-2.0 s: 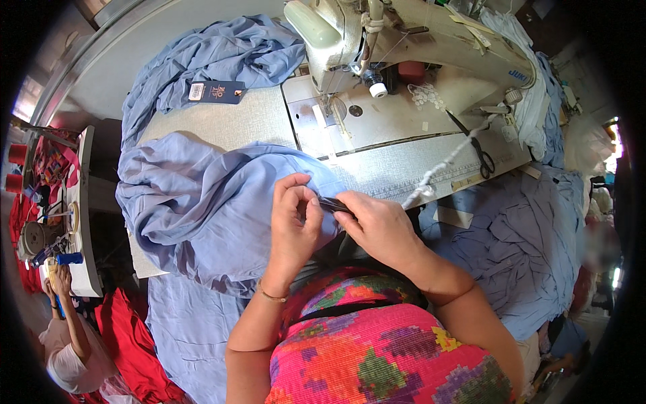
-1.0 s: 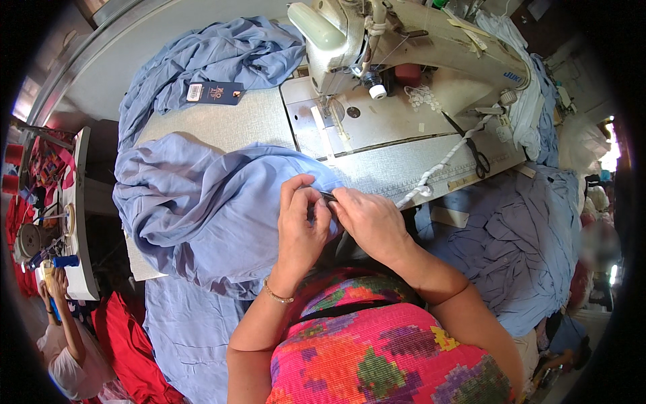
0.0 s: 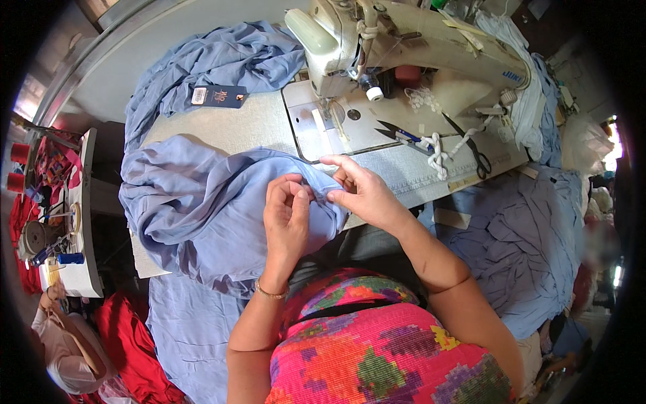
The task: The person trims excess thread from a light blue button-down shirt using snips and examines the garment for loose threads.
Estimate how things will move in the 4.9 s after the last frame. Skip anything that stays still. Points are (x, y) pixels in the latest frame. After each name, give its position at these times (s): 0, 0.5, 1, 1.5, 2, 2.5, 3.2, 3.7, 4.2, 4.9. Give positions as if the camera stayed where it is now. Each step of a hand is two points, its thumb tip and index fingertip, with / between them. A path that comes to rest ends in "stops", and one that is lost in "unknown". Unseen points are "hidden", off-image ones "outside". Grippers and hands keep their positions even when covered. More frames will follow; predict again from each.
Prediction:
left hand: (303, 191)/(305, 191) (308, 196)/(327, 194) (293, 183)/(307, 190) (297, 181)/(309, 181) (308, 185)/(318, 177) (315, 191)/(321, 183) (318, 194)/(324, 188) (319, 195)/(325, 189) (319, 195)/(324, 191) (320, 197)/(321, 193)
right hand: (331, 196)/(324, 165) (333, 192)/(322, 180) (327, 210)/(322, 196) (327, 191)/(329, 181) (327, 187)/(327, 183) (329, 181)/(326, 179) (327, 188)/(323, 181) (365, 157)/(356, 153) (333, 193)/(335, 187) (348, 177)/(351, 173)

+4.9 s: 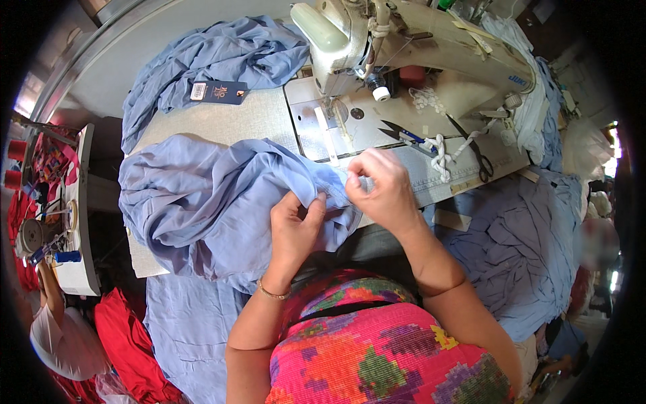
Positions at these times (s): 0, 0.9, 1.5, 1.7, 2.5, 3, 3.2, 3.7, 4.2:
blue-handled thread snips on a white cord: (405, 134) (405, 134) (405, 134) (405, 134) (405, 134) (407, 133) (392, 154) (363, 195) (359, 193)
left hand: (322, 198)/(323, 193) (324, 198)/(322, 195) (323, 197)/(325, 197) (324, 197)/(324, 198) (322, 196)/(328, 193) (321, 191)/(328, 182) (325, 190)/(330, 182) (326, 189)/(329, 187) (332, 193)/(334, 191)
right hand: (351, 178)/(355, 175) (338, 192)/(342, 191) (337, 197)/(338, 187) (338, 199)/(340, 193) (353, 181)/(355, 178) (410, 139)/(403, 123) (387, 162)/(378, 151) (348, 205)/(353, 189) (344, 201)/(356, 199)

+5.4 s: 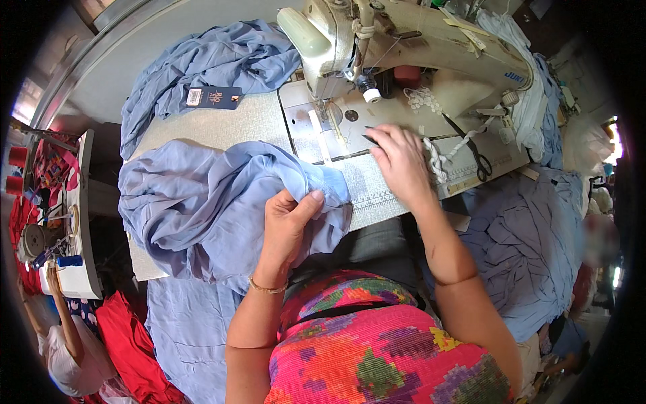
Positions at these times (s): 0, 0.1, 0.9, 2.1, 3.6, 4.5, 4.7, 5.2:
right hand: (377, 150)/(372, 134) (371, 155)/(367, 138) (331, 190)/(326, 184) (333, 192)/(330, 186) (338, 196)/(340, 189) (336, 203)/(342, 196) (337, 198)/(342, 194) (354, 169)/(360, 165)

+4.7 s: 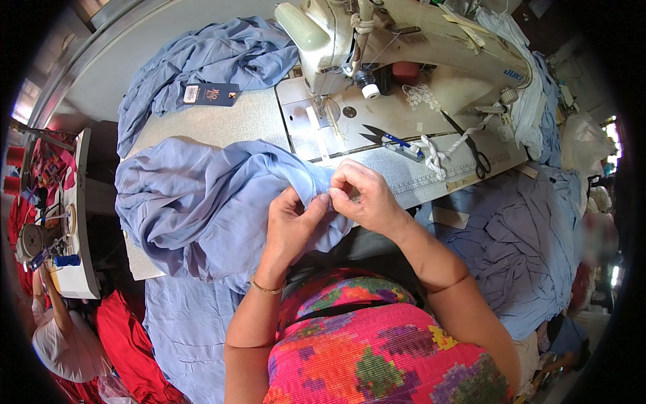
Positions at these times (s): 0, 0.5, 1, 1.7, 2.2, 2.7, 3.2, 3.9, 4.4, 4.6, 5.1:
left hand: (324, 199)/(327, 194) (320, 198)/(324, 194) (313, 190)/(321, 194) (312, 190)/(316, 189) (311, 188)/(317, 188) (311, 190)/(317, 189) (316, 194)/(322, 187) stops
right hand: (335, 195)/(340, 190) (352, 166)/(358, 162) (342, 187)/(346, 174) (340, 174)/(349, 175) (341, 185)/(336, 180) (343, 179)/(347, 176) (336, 192)/(335, 184) (333, 195)/(335, 189) (332, 196)/(335, 192) (336, 192)/(343, 186) (333, 197)/(337, 191)

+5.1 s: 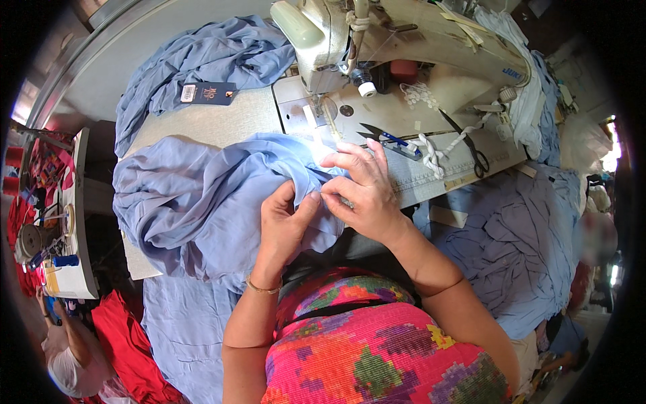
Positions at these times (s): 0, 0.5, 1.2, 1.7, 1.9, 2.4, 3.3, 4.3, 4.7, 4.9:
right hand: (330, 195)/(334, 190) (338, 190)/(343, 187) (330, 194)/(333, 190) (339, 186)/(344, 183) (338, 188)/(342, 183) (328, 198)/(330, 194) (332, 184)/(334, 183) (330, 191)/(334, 186) (327, 193)/(331, 193) (330, 188)/(334, 186)

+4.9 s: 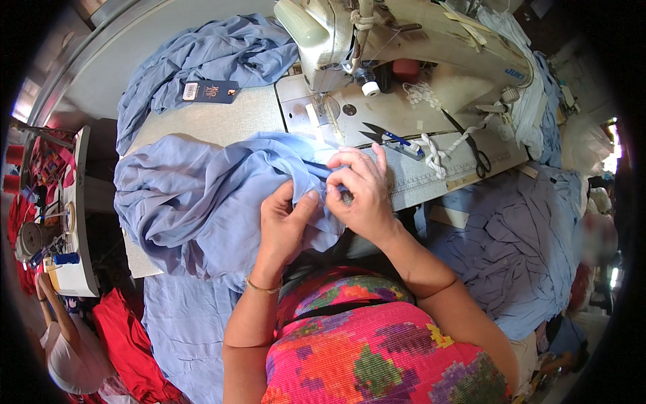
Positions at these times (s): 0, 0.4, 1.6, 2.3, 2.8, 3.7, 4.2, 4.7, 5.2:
blue-handled thread snips on a white cord: (387, 136) (387, 136) (387, 136) (387, 136) (387, 136) (392, 138) (349, 192) (340, 197) (340, 196)
right hand: (332, 188)/(336, 185) (342, 187)/(341, 183) (330, 194)/(331, 193) (332, 195)/(334, 190) (326, 190)/(326, 185) (396, 143)/(387, 127) (335, 206)/(333, 194) (326, 208)/(340, 211) (327, 204)/(337, 210)

